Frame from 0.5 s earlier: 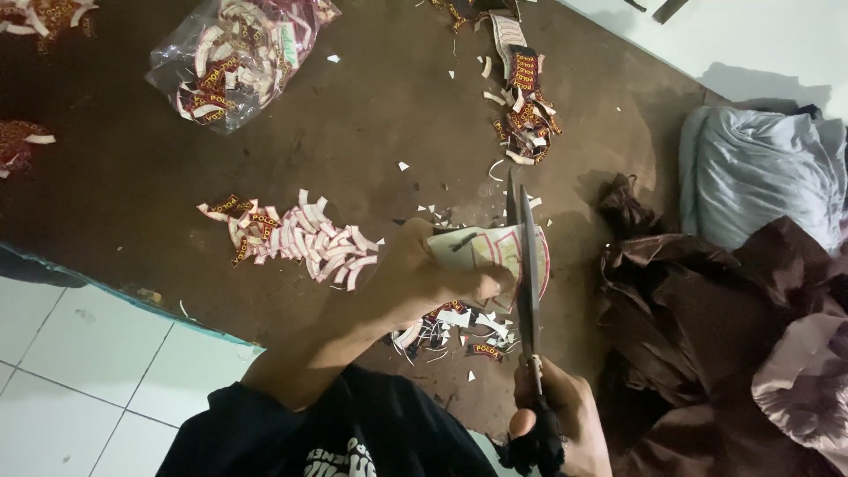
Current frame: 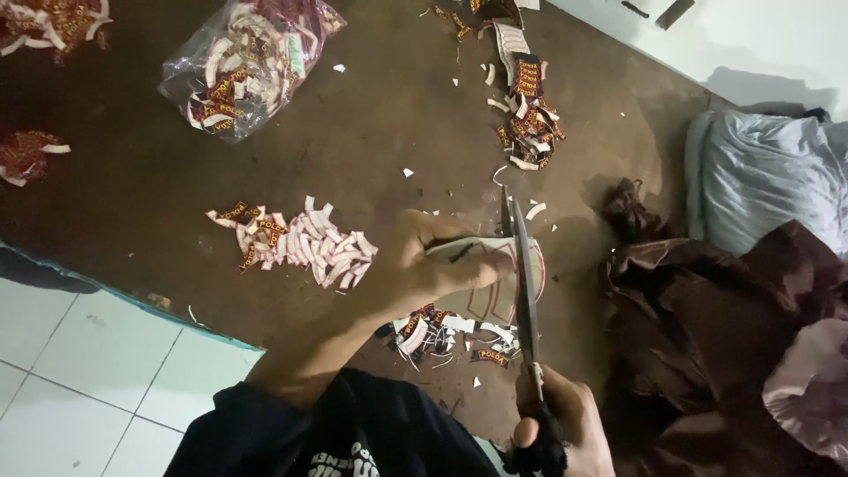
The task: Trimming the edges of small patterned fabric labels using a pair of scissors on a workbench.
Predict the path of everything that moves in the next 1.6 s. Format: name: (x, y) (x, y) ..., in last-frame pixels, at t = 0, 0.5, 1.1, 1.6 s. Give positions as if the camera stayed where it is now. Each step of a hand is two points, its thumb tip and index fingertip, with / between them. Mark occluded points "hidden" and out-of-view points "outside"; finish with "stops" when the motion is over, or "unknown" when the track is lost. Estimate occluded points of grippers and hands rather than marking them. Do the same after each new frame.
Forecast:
large black-handled scissors: (529, 342) (530, 338) (535, 342) (550, 318)
patterned fabric label strip: (486, 274) (490, 288) (486, 287) (476, 258)
left hand: (496, 269)/(510, 265) (507, 290)/(467, 301) (499, 291)/(491, 293) (480, 276)/(501, 247)
right hand: (521, 421)/(544, 425) (526, 421)/(536, 415) (522, 415)/(546, 420) (519, 377)/(538, 400)

